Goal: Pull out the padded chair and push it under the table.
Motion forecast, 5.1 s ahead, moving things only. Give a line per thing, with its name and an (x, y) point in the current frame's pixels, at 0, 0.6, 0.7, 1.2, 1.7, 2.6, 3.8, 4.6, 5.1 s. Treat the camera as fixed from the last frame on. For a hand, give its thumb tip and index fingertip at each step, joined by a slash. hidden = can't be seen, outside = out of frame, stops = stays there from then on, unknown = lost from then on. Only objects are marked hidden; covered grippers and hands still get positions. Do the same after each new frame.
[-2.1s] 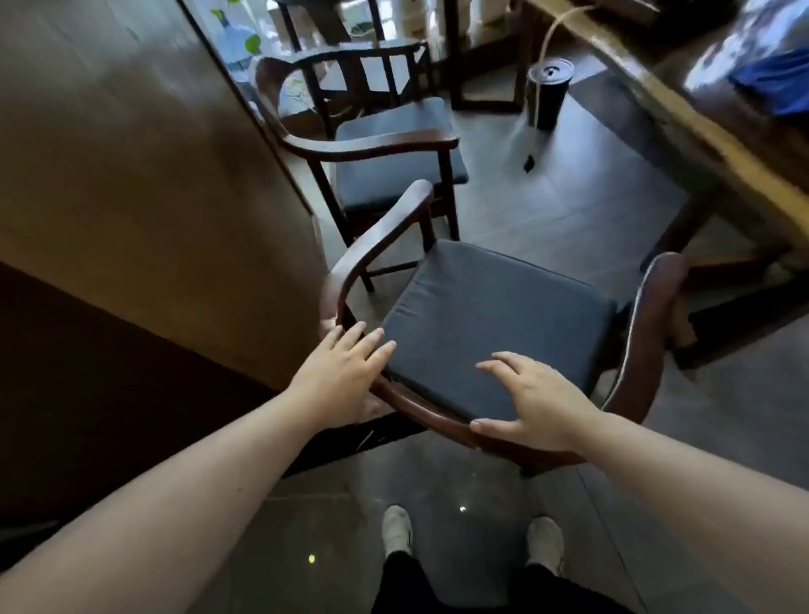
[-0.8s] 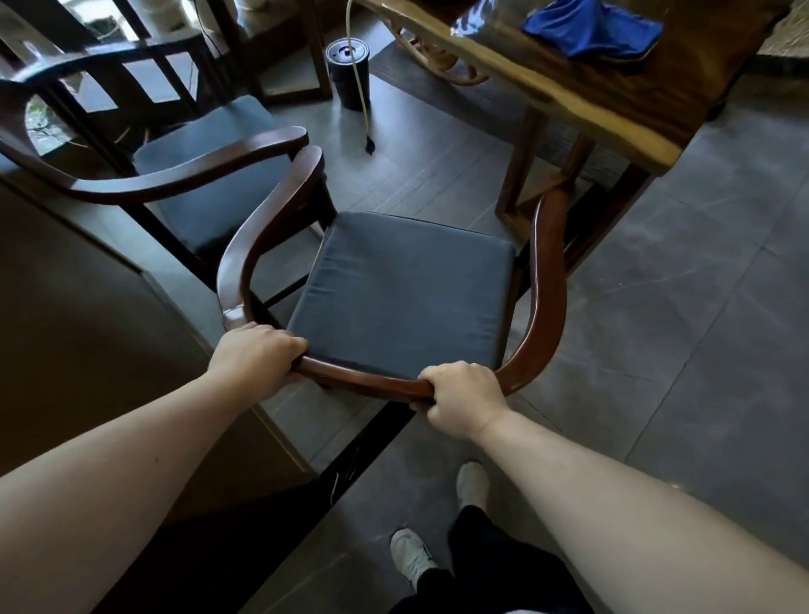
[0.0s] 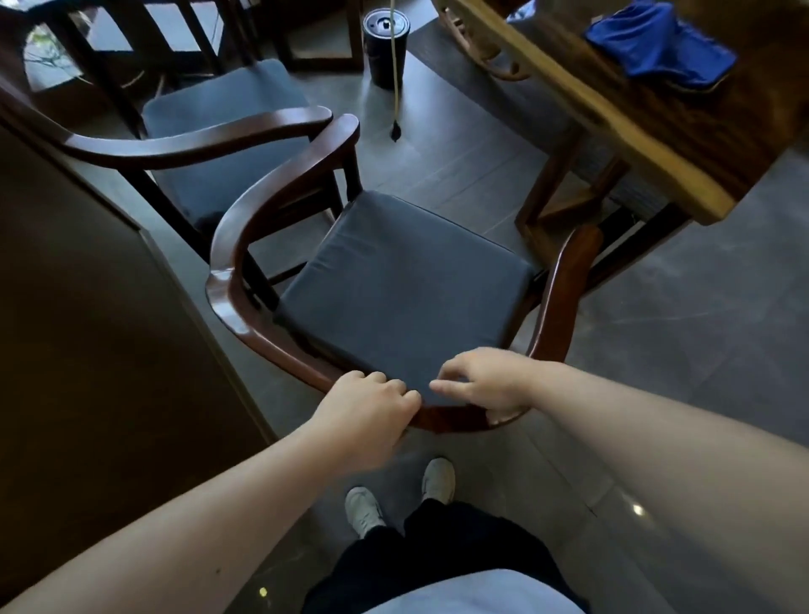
wooden armchair with gray padded seat: (398, 289) (421, 293) (421, 291) (451, 294) (497, 284) (488, 276) (495, 257) (519, 249) (515, 249)
left hand: (407, 432)/(402, 411) (474, 421)/(471, 408) (466, 419)/(460, 411) (468, 421)/(462, 422) (509, 399)/(499, 389) (364, 299)/(382, 271) (389, 240)/(398, 229) (457, 233)/(458, 219) (452, 236)/(452, 222)
right hand: (428, 386)/(442, 388) (575, 382)/(537, 351) (568, 369)/(542, 346) (581, 392)/(563, 375) (622, 393)/(606, 372) (424, 364)/(445, 315) (444, 297)/(461, 300) (497, 286)/(518, 289) (495, 288)/(511, 291)

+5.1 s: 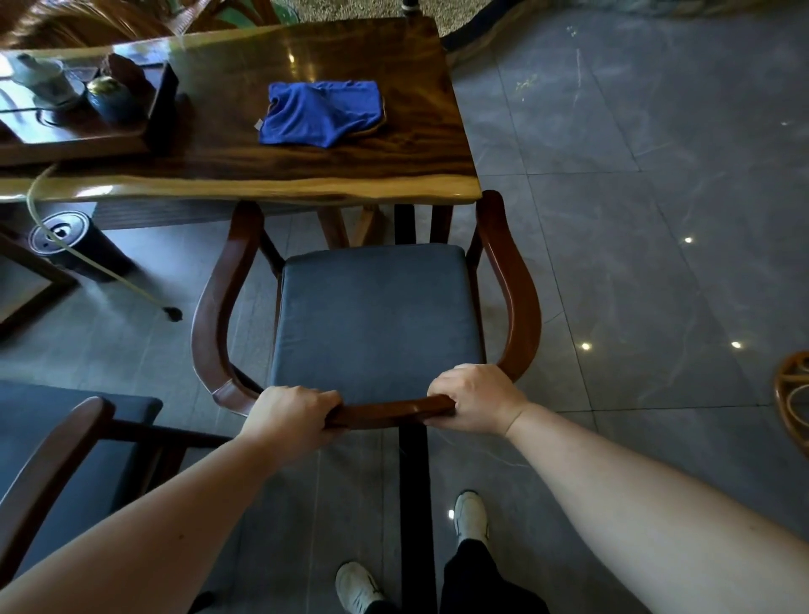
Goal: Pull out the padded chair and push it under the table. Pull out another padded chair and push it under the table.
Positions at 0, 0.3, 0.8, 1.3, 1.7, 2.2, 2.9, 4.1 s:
wooden armchair with gray padded seat: (375, 320) (356, 322) (343, 314) (344, 312) (345, 312) (363, 288) stops
wooden armchair with gray padded seat: (57, 475) (57, 475) (57, 475) (57, 475) (57, 475) (57, 475) (57, 475) outside
left hand: (349, 420)/(335, 404) (320, 424)/(304, 408) (301, 404)/(288, 387) (309, 399)/(296, 386) (309, 404)/(299, 372) (204, 471)/(168, 412) outside outside
right hand: (422, 417)/(435, 405) (398, 417)/(410, 404) (375, 404)/(387, 393) (381, 399)/(395, 386) (378, 406)/(381, 376) (252, 420)/(208, 367) (15, 582)/outside outside

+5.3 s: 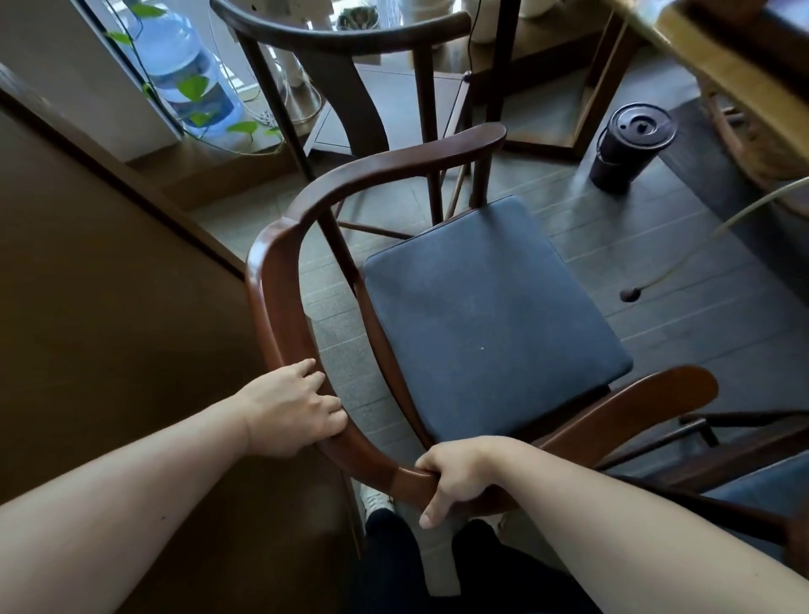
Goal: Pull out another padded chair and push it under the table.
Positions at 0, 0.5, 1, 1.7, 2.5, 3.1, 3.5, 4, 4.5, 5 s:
wooden armchair with gray padded seat: (490, 323) (495, 330) (496, 334) (568, 323) (559, 295) (559, 295) (559, 295) (558, 301) (586, 279) (621, 278)
left hand: (317, 420)/(335, 408) (350, 428)/(356, 389) (302, 341)/(281, 314) (404, 294)/(404, 257) (414, 286)/(436, 250) (397, 289)/(445, 256) (386, 285)/(448, 269) (398, 285)/(438, 274) (444, 225)/(447, 217) (497, 229)/(522, 216)
right hand: (419, 523)/(424, 495) (443, 505)/(448, 462) (507, 495)/(546, 459) (592, 481)/(619, 454) (442, 305)/(465, 287) (458, 307)/(512, 287) (419, 286)/(475, 296) (409, 358)/(428, 338) (454, 292)/(475, 290) (529, 297)/(554, 295)

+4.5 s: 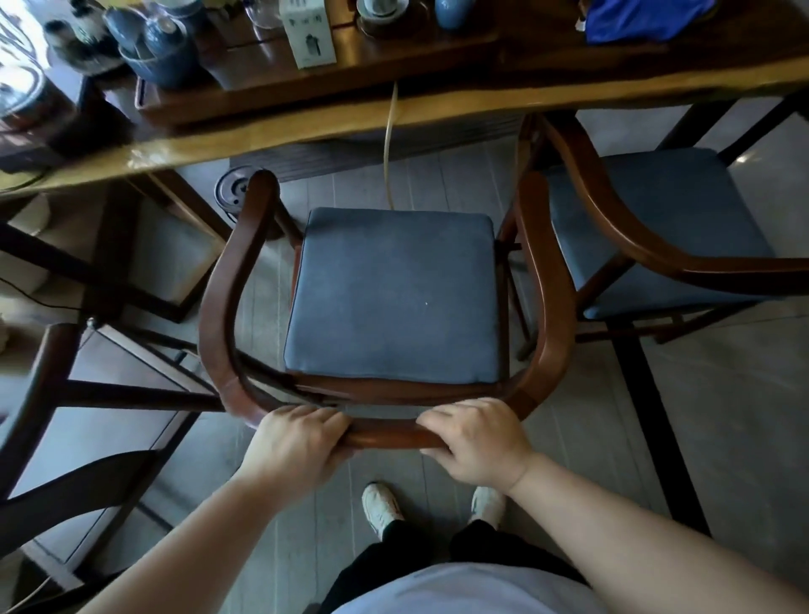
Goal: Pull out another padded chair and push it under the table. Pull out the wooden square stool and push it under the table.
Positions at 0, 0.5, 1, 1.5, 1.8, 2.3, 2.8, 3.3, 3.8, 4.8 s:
wooden armchair with gray padded seat: (394, 297) (392, 264) (408, 260) (429, 265) (434, 254) (437, 253) (74, 285) stops
square wooden stool with curved backrest: (101, 443) (101, 443) (101, 443) (101, 443) (101, 443) (101, 443) (101, 443) (101, 443) (73, 442) (83, 440)
left hand: (355, 448)/(337, 437) (374, 388)/(364, 356) (423, 366)/(403, 354) (407, 397)/(388, 382) (433, 377)/(413, 362) (434, 374)/(418, 337) (254, 440)/(216, 388) outside outside outside
right hand: (426, 454)/(428, 429) (450, 378)/(450, 354) (493, 355)/(501, 334) (489, 385)/(503, 365) (511, 352)/(523, 334) (504, 352)/(497, 318) (337, 411)/(296, 348) (63, 524)/(55, 458) (6, 489)/outside (40, 464)/(45, 456)

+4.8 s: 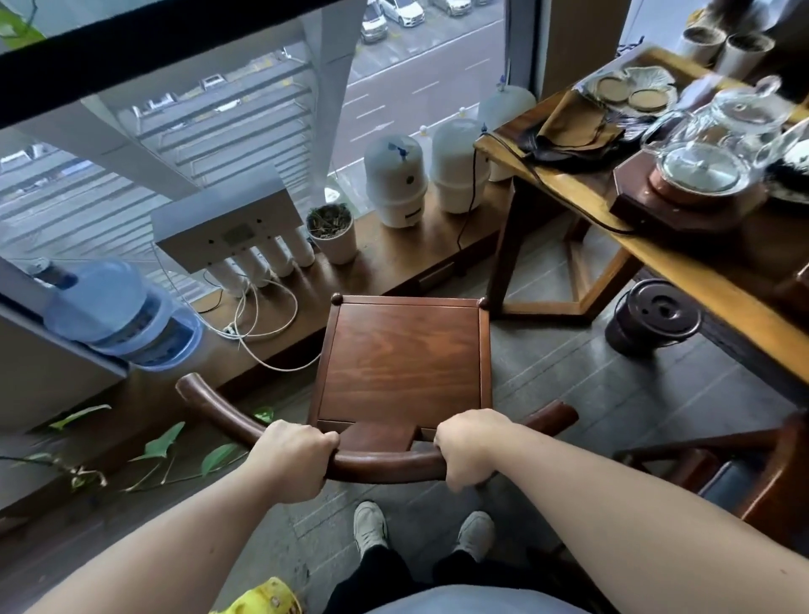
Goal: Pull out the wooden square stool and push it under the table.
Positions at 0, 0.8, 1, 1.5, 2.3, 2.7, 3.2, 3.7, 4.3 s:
square wooden stool with curved backrest: (402, 367) (467, 370) (467, 367) (467, 371) (528, 379) (532, 384) (542, 391) (543, 382) (549, 384)
left hand: (320, 464)/(325, 452) (385, 428)/(391, 417) (363, 428)/(379, 409) (349, 404)/(357, 399) (418, 351)/(430, 346) (423, 347)/(431, 346) (434, 375)/(443, 366) (436, 350)/(447, 347) (457, 363)/(466, 357)
right hand: (455, 484)/(453, 467) (507, 501)/(506, 483) (496, 494)/(498, 476) (467, 489)/(473, 480) (491, 459)/(499, 453) (484, 461)/(490, 446) (513, 488)/(526, 477) (507, 465)/(517, 458) (544, 479)/(554, 469)

